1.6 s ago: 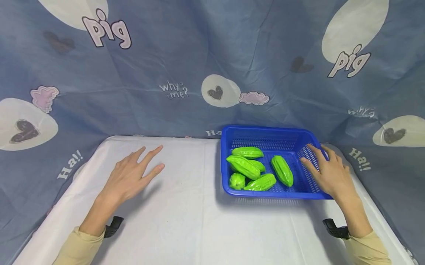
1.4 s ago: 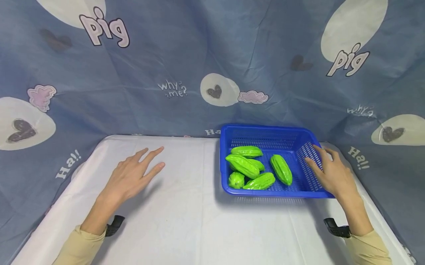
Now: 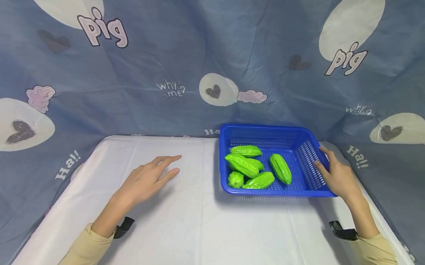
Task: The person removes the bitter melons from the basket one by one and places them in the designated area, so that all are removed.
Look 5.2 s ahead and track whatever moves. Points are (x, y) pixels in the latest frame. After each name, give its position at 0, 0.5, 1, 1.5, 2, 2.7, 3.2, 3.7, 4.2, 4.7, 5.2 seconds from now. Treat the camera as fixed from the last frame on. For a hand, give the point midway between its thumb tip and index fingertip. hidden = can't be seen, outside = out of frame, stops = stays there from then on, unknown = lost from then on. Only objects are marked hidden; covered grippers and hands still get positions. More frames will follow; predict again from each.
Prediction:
green bitter melon: (242, 166) (242, 166) (242, 166) (242, 166) (242, 166) (242, 166) (242, 166) (244, 165) (247, 163) (243, 160) (228, 148)
left hand: (176, 163) (196, 164) (208, 156) (221, 148) (232, 144) (244, 144) (250, 151) (248, 164) (248, 161) (244, 155) (223, 140)

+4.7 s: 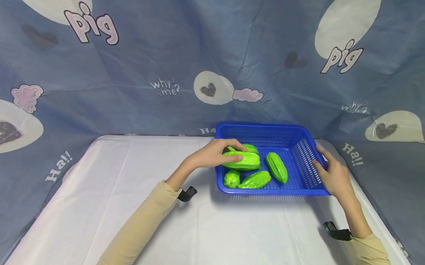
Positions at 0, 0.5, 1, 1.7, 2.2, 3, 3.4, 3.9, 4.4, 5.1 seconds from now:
green bitter melon: (239, 160) (224, 148) (204, 149) (197, 148) stops
left hand: (240, 155) (219, 140) (197, 141) (188, 141) (187, 142) (188, 142) (186, 141) (185, 140) (187, 134) (218, 137)

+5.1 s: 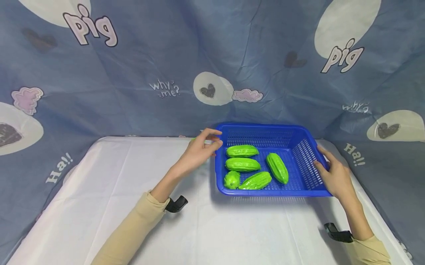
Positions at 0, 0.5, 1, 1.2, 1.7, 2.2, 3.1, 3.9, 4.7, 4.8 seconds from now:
green bitter melon: (232, 180) (232, 180) (232, 180) (232, 180) (235, 179) (239, 177) (237, 164) (215, 145) (193, 140) (187, 140)
left hand: (217, 138) (238, 151) (244, 156) (249, 163) (246, 177) (245, 166) (237, 152) (209, 133) (183, 131) (178, 131)

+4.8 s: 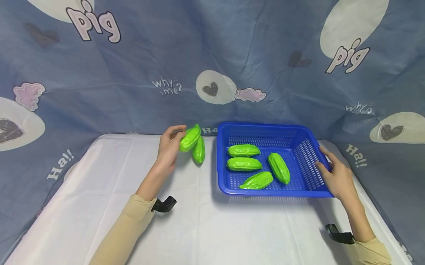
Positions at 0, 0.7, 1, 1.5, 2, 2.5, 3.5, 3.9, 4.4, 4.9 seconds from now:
green bitter melon: (190, 139) (181, 146) (182, 146) (185, 147) stops
left hand: (180, 130) (171, 137) (172, 137) (175, 138) (176, 140) (175, 139) (189, 129) (211, 134) (228, 146) (242, 152)

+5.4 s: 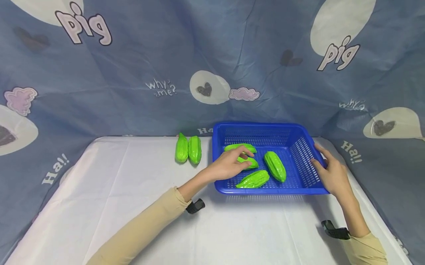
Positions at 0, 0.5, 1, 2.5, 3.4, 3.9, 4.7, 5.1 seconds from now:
green bitter melon: (254, 180) (254, 180) (254, 180) (257, 175) (253, 165) (238, 155) (198, 138) (183, 139)
left hand: (248, 160) (252, 164) (254, 164) (252, 171) (245, 161) (227, 153) (187, 139) (172, 137)

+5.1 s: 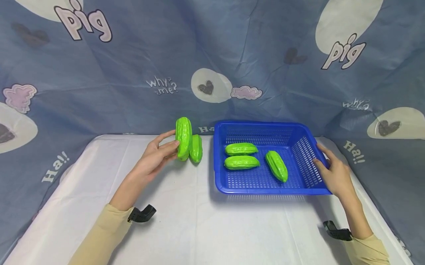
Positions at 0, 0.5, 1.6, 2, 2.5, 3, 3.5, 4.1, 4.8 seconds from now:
green bitter melon: (184, 138) (169, 139) (169, 147) stops
left hand: (172, 136) (160, 139) (160, 145) (161, 145) (160, 145) (158, 144) (159, 138) (176, 133) (208, 133)

